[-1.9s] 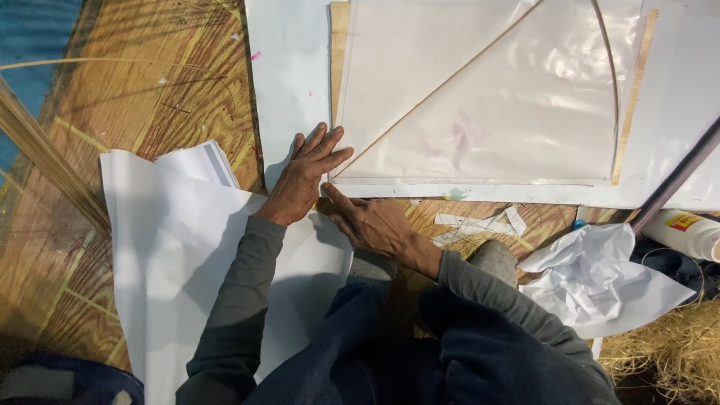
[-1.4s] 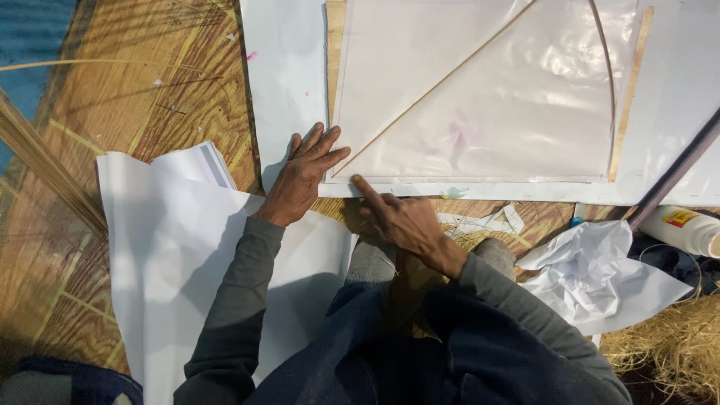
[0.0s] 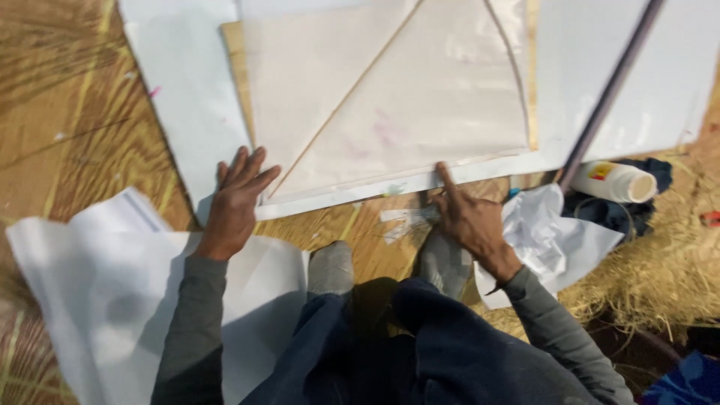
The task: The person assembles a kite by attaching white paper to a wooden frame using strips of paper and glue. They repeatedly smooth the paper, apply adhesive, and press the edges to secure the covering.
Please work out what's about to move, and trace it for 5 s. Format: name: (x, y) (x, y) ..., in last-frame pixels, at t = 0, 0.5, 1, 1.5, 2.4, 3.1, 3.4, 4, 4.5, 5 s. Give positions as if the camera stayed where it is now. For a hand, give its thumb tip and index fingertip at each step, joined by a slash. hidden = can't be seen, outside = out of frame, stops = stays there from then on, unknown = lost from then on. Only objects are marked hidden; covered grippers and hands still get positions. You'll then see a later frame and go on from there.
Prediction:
white paper kite with wooden frame: (377, 73) (377, 62) (383, 51) (385, 44) (392, 48) (427, 35) (433, 38) (442, 44) (442, 36) (437, 19)
left hand: (259, 192)/(281, 170) (269, 186)/(279, 160) (309, 148)/(305, 132) (302, 142)/(309, 146) (306, 133)/(307, 135) (356, 110)/(362, 118) (358, 128)/(358, 120) (358, 140)/(362, 123) (362, 137)/(369, 120) (361, 126)/(365, 111)
right hand: (434, 198)/(440, 161) (502, 184)/(512, 159) (511, 171)/(521, 149) (639, 183)/(645, 171) (597, 193)/(618, 196) (596, 184)/(615, 194) (570, 173)/(581, 178) (341, 197)/(328, 176) (373, 185)/(369, 159) (596, 80)/(597, 73)

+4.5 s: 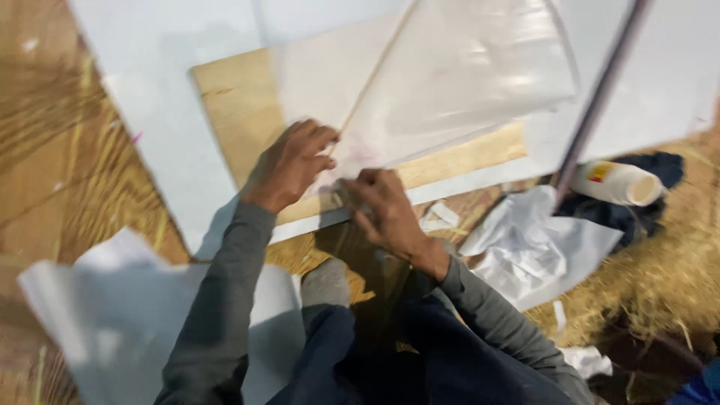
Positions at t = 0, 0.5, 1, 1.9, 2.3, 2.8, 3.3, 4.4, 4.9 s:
white paper kite with wooden frame: (405, 54) (400, 37) (362, 38) (344, 48) (345, 50) (341, 52) (339, 52) (335, 54) (351, 50)
left hand: (336, 161)/(341, 145) (335, 151)/(337, 136) (374, 176)/(366, 135) (430, 156)/(438, 147) (434, 159)/(436, 150) (434, 160)/(435, 151) (446, 157)/(442, 153) (443, 147)/(437, 148) (415, 157)/(407, 146)
right hand: (350, 209)/(343, 184) (579, 79)/(583, 68) (527, 115)/(532, 100) (482, 165)/(515, 123) (493, 161)/(507, 127) (494, 159)/(503, 130) (492, 156)/(503, 128) (457, 177)/(477, 144) (477, 150)/(508, 111)

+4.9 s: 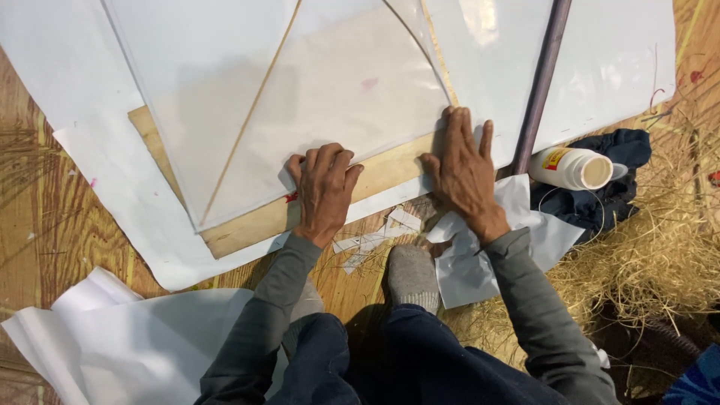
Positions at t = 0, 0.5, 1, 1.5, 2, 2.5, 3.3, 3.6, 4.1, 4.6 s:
white paper kite with wooden frame: (279, 73) (275, 76) (276, 76) (277, 75) (274, 75) (276, 75) (300, 86) stops
left hand: (361, 167)/(352, 157) (349, 158)/(350, 157) (348, 159)/(351, 157) (306, 177)/(303, 170) (299, 176)/(298, 168) (300, 177)/(297, 168) (270, 223)/(260, 209) (265, 222)/(259, 208) (272, 240)/(250, 220) (303, 253)/(260, 227)
right hand: (421, 153)/(451, 110) (425, 139)/(463, 99) (450, 107)/(516, 75) (451, 106)/(512, 74) (327, 160)/(353, 115) (448, 103)/(507, 72) (321, 239)/(300, 215) (304, 239)/(281, 218) (301, 238)/(281, 215) (308, 235)/(293, 203)

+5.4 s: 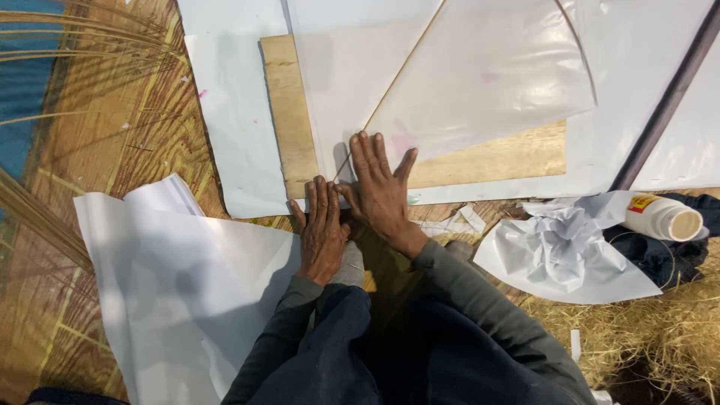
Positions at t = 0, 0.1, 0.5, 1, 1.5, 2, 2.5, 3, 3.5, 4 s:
right hand: (331, 185)/(351, 139) (335, 181)/(358, 137) (456, 135)/(513, 99) (415, 129)/(461, 88) (370, 122)/(381, 72) (491, 75)/(520, 24) (407, 102)/(420, 64) (313, 155)/(312, 107) (442, 95)/(462, 43) (601, 68)/(640, 46)

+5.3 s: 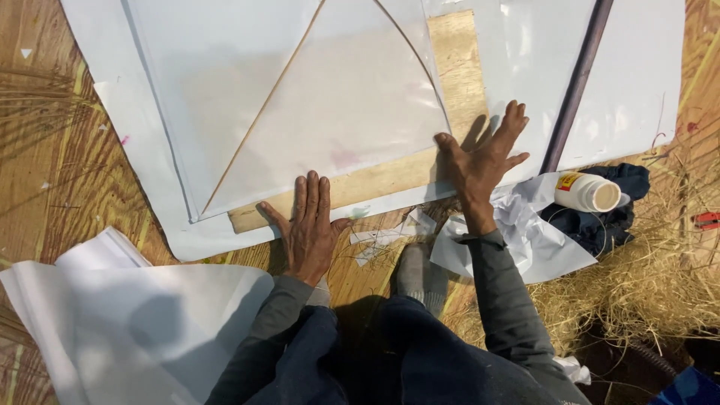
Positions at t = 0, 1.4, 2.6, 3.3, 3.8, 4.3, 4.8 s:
white paper kite with wooden frame: (287, 77) (294, 72) (373, 71) (327, 59) (285, 71) (285, 68) (291, 70)
left hand: (353, 219)/(326, 180) (204, 211)/(198, 210) (390, 248)/(384, 253) (277, 167)/(284, 171) (279, 190)/(290, 197) (381, 209)/(373, 206) (424, 166)/(428, 162)
right hand: (434, 136)/(514, 103) (442, 141)/(502, 112) (387, 222)/(396, 222) (431, 191)/(440, 175) (458, 147)/(462, 136) (459, 147)/(474, 133) (465, 153)/(481, 134)

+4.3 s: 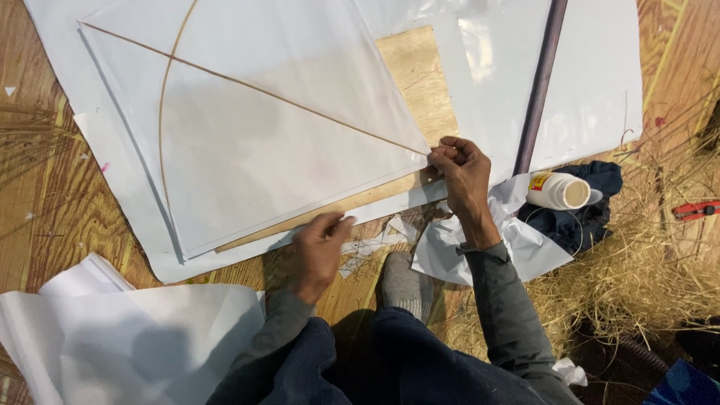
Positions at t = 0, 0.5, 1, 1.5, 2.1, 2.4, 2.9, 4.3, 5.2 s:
white paper kite with wooden frame: (257, 90) (262, 91) (260, 90) (257, 90) (260, 93) (261, 94) (267, 95) (282, 88) (281, 84)
left hand: (359, 219)/(352, 217) (398, 175)/(401, 170) (402, 172)/(397, 176) (398, 168)/(387, 176) (393, 172)/(381, 181) (359, 184)/(349, 190) (345, 187)/(336, 197) (364, 171)/(350, 176) (315, 201)/(306, 209)
right hand: (430, 155)/(444, 140) (435, 159)/(450, 141) (437, 169)/(437, 142) (431, 161)/(440, 135) (402, 194)/(407, 163) (406, 184)/(429, 149) (414, 177)/(438, 140) (396, 171)/(406, 133) (333, 217)/(341, 175)

